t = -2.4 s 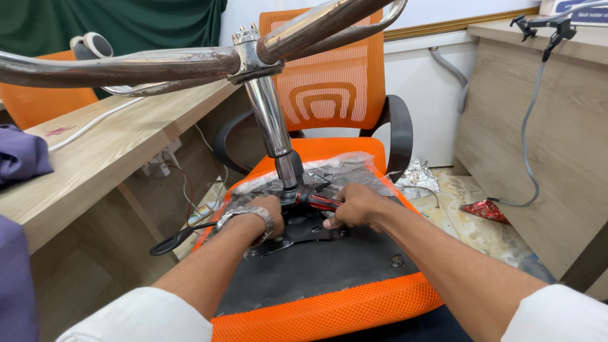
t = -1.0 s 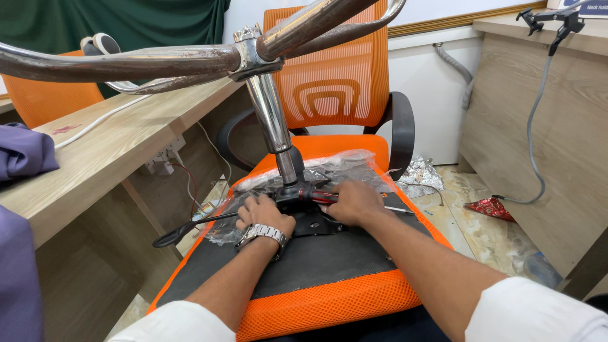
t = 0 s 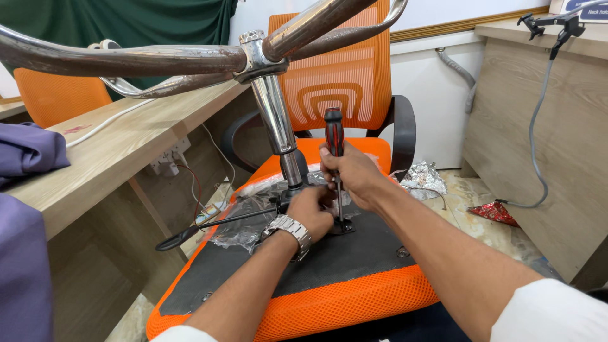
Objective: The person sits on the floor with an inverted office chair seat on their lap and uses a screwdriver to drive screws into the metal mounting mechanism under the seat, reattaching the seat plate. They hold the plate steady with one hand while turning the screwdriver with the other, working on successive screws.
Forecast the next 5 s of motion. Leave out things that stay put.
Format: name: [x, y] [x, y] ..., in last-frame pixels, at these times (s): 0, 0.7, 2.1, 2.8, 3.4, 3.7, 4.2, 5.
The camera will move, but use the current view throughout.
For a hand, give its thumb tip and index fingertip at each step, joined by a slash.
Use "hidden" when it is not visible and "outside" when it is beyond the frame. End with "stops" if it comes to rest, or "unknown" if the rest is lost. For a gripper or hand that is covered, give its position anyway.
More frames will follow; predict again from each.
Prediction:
left hand: [334, 213]/[329, 199] [351, 215]/[348, 209] [348, 215]/[348, 209] [349, 212]/[348, 211] [350, 215]/[345, 214] [347, 213]/[347, 209] [348, 213]/[349, 212] [349, 216]/[343, 218]
right hand: [321, 150]/[322, 157] [325, 146]/[328, 155] [328, 165]/[324, 164] [341, 159]/[332, 169] [335, 160]/[328, 170] [337, 161]/[331, 169] stops

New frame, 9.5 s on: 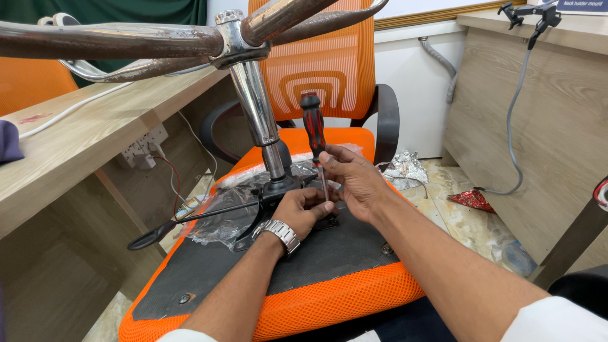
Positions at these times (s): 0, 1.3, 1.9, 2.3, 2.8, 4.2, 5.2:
right hand: [325, 154]/[318, 151] [329, 145]/[323, 153] [324, 151]/[317, 154] [334, 144]/[325, 156] [332, 144]/[325, 153] [323, 152]/[316, 154] [331, 145]/[323, 156]

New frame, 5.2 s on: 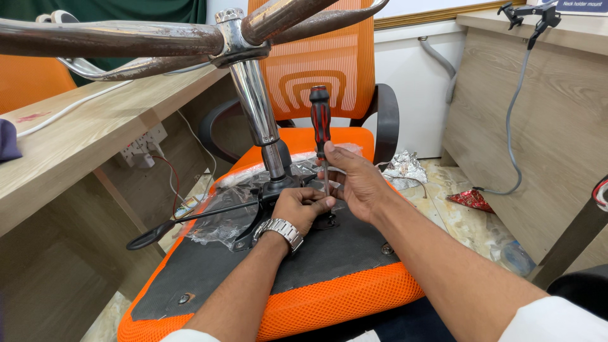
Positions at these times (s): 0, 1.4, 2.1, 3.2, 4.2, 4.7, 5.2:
right hand: [331, 144]/[323, 155] [325, 154]/[319, 153] [326, 148]/[316, 156] [332, 145]/[322, 155] [324, 156]/[320, 152] [320, 161]/[327, 152] [325, 151]/[326, 154]

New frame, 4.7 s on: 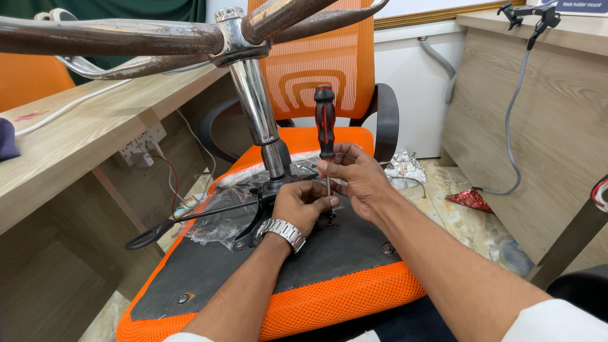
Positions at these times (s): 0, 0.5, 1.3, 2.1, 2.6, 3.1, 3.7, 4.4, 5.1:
right hand: [320, 160]/[327, 151] [325, 151]/[326, 153] [333, 142]/[321, 152] [326, 153]/[325, 157] [329, 153]/[329, 154] [329, 152]/[329, 154] [334, 151]/[325, 157] [328, 154]/[330, 155] [333, 151]/[330, 157]

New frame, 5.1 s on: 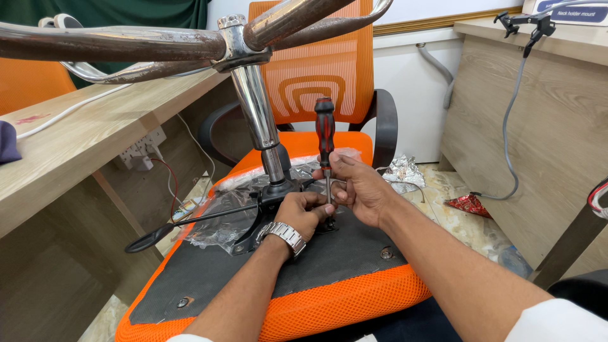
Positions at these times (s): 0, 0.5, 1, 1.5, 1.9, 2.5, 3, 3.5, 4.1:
right hand: [333, 156]/[329, 161] [334, 153]/[326, 161] [336, 150]/[329, 161] [334, 153]/[327, 163] [330, 156]/[324, 168] [332, 156]/[324, 165] [335, 156]/[327, 165] [335, 154]/[324, 165] [329, 156]/[317, 171]

